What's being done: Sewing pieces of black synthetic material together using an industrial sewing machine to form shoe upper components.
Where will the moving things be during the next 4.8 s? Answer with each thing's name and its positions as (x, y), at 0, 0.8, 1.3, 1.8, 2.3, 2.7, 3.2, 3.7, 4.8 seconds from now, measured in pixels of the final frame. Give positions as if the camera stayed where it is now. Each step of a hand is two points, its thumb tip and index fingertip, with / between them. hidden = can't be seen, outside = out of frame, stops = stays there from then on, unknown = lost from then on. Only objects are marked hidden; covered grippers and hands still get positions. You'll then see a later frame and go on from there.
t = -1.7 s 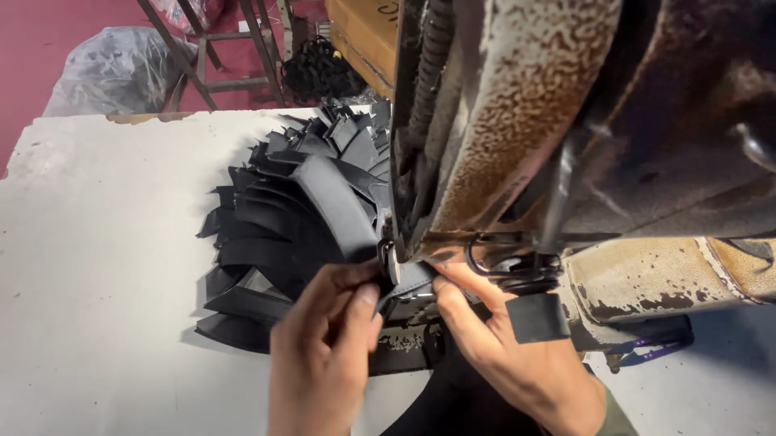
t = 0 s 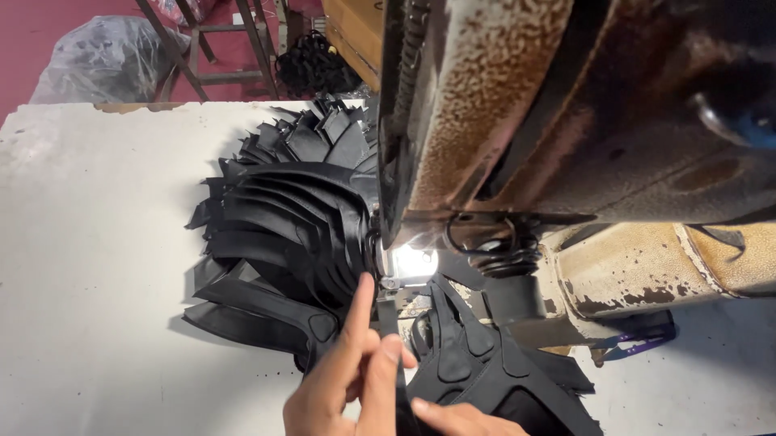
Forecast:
black Y-shaped shoe upper piece: (398, 388) (378, 334) (379, 298) (391, 289) (360, 292) (348, 297) (367, 307) (350, 263) (353, 248)
left hand: (393, 357)/(370, 284) (369, 344)/(359, 291) (345, 287)/(355, 255) (341, 286)/(355, 252) (349, 291)/(347, 276) (294, 287)/(301, 259) (341, 282)/(360, 265) (356, 305)/(365, 280) (449, 391)/(411, 325)
right hand: outside/(417, 415) (400, 400)/(414, 330) (380, 361)/(401, 292) (392, 331)/(401, 261) (368, 366)/(386, 298) (405, 364)/(392, 306) (394, 357)/(400, 287) (427, 287)/(424, 269) (433, 355)/(394, 296)

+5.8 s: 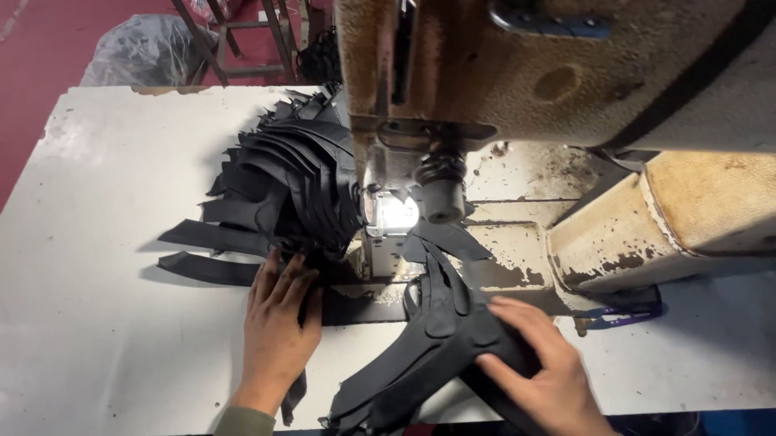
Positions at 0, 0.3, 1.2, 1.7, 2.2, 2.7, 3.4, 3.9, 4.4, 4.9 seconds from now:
black Y-shaped shoe upper piece: hidden hidden hidden (472, 334) (385, 347) (361, 290) (348, 253) (351, 225) (361, 220) (365, 208)
stack of black shoe upper pieces: (449, 333) (461, 343) (462, 356) (463, 339) (456, 312) stops
left hand: (316, 295)/(316, 278) (317, 295)/(317, 281) (433, 407)/(415, 329) (424, 389)/(404, 317) (389, 324)/(402, 307) (362, 243)/(363, 216) (349, 276)/(346, 236) (340, 235)/(349, 210) (337, 221)/(354, 194) (337, 219)/(349, 197)
right hand: (479, 369)/(486, 315) (491, 381)/(488, 309) (472, 405)/(492, 317) (483, 372)/(488, 322) (402, 408)/(410, 351) (407, 352)/(387, 319) (377, 333)/(391, 271) (368, 296)/(383, 234) (363, 275)/(382, 220) (380, 241)/(381, 192)

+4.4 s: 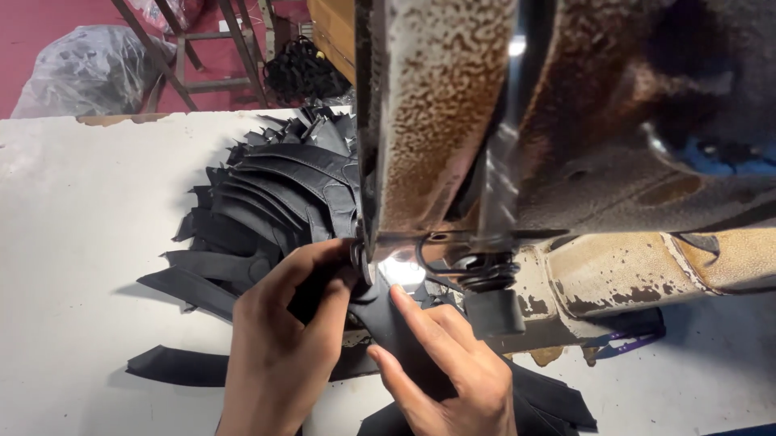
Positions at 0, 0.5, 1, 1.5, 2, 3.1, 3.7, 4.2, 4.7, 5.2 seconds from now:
black Y-shaped shoe upper piece: (376, 303) (376, 286) (359, 294) (364, 296) (352, 263) (338, 228) (307, 188) stops
black Y-shaped shoe upper piece: hidden hidden hidden hidden hidden hidden (465, 386) (391, 392) (377, 354) (371, 306)
left hand: (340, 294)/(359, 257) (339, 288)/(352, 260) (334, 283)/(332, 256) (340, 269)/(356, 251) (351, 297)/(352, 275) (430, 392)/(385, 337) (434, 393)/(427, 376) (379, 337)/(368, 282) (362, 363)/(359, 315) (344, 298)/(356, 269)
right hand: (376, 358)/(397, 292) (396, 319)/(396, 261) (389, 357)/(388, 301) (390, 346)/(397, 277) (424, 292)/(418, 264) (437, 361)/(402, 291) (485, 420)/(491, 367) (422, 435)/(405, 401) (395, 419)/(404, 349) (384, 367)/(399, 297)

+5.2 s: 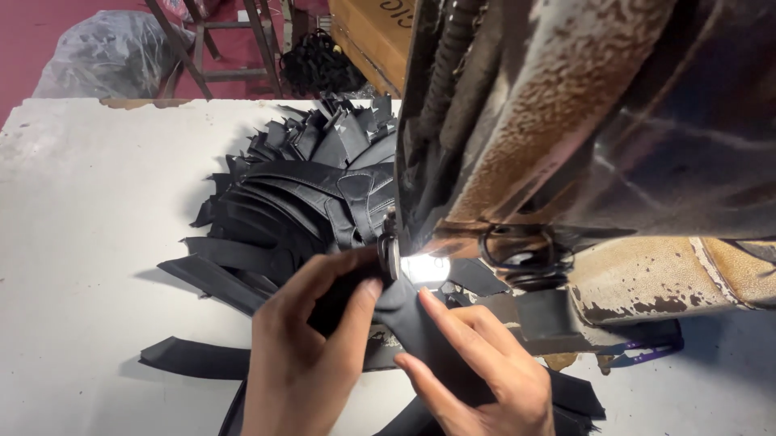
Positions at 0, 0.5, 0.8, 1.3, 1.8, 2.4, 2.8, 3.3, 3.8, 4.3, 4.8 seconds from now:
black Y-shaped shoe upper piece: (394, 305) (403, 292) (391, 288) (390, 295) (394, 296) (402, 285) (375, 248) (350, 259) (345, 258) (354, 259) (338, 218)
left hand: (368, 297)/(380, 267) (360, 284)/(381, 262) (375, 296)/(371, 276) (357, 275)/(367, 258) (356, 279)/(376, 257) (366, 263)/(382, 254) (368, 290)/(371, 275) (388, 331)/(383, 309) (388, 333)/(382, 338) (396, 343)/(389, 348) (395, 346)/(386, 330)
right hand: (404, 368)/(423, 298) (408, 333)/(418, 267) (414, 347)/(419, 285) (416, 360)/(411, 311) (431, 363)/(416, 300) (419, 335)/(424, 268) (440, 301)/(433, 263) (445, 337)/(418, 283) (449, 350)/(413, 285) (456, 357)/(418, 290) (455, 359)/(409, 295)

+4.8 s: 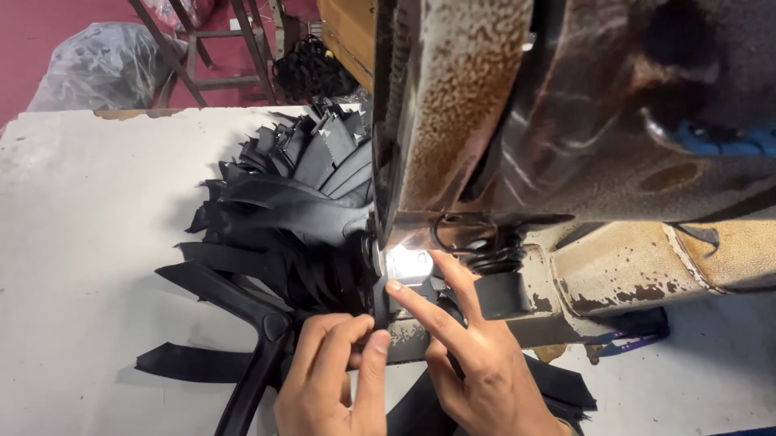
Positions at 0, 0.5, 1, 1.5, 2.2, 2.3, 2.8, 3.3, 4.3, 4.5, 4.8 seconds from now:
black Y-shaped shoe upper piece: (327, 220) (334, 194) stops
black Y-shaped shoe upper piece: hidden (464, 359) (447, 368) (391, 379) (385, 334) (382, 324) (383, 289) (394, 276) (390, 279) (369, 251) (349, 252)
left hand: (386, 342)/(377, 327) (412, 357)/(377, 292) (436, 390)/(430, 339) (385, 308)/(381, 281) (371, 346)/(371, 304) (367, 333)/(366, 295) (355, 278)/(366, 252) (356, 276)/(368, 258) (353, 259)/(371, 254) (355, 285)/(370, 272) (381, 306)/(372, 273)
right hand: (445, 354)/(396, 292) (475, 401)/(484, 323) (468, 432)/(439, 416) (428, 412)/(411, 387) (410, 408)/(419, 341) (411, 396)/(421, 327) (392, 352)/(411, 287) (415, 309)/(418, 252) (407, 316)/(407, 254) (432, 293)/(412, 253) (448, 286)/(438, 255)

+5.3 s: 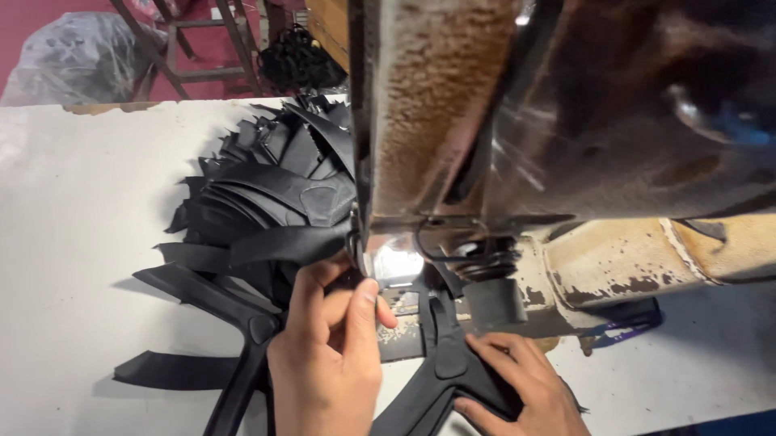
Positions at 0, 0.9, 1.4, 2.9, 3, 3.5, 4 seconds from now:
black Y-shaped shoe upper piece: (321, 248) (321, 192) stops
black Y-shaped shoe upper piece: (449, 361) (391, 382) (382, 355) (362, 285) (368, 291) (381, 294) (382, 271)
left hand: (369, 294)/(350, 263) (397, 352)/(393, 303) (368, 343)/(359, 299) (339, 284)/(355, 265) (352, 289)/(357, 269) (341, 279)/(362, 255) (341, 268)/(362, 257)
right hand: (456, 407)/(469, 344) (426, 423)/(409, 388) (405, 419)/(411, 355) (413, 301)/(416, 261) (403, 335)/(403, 280) (381, 359)/(396, 283) (407, 310)/(400, 252)

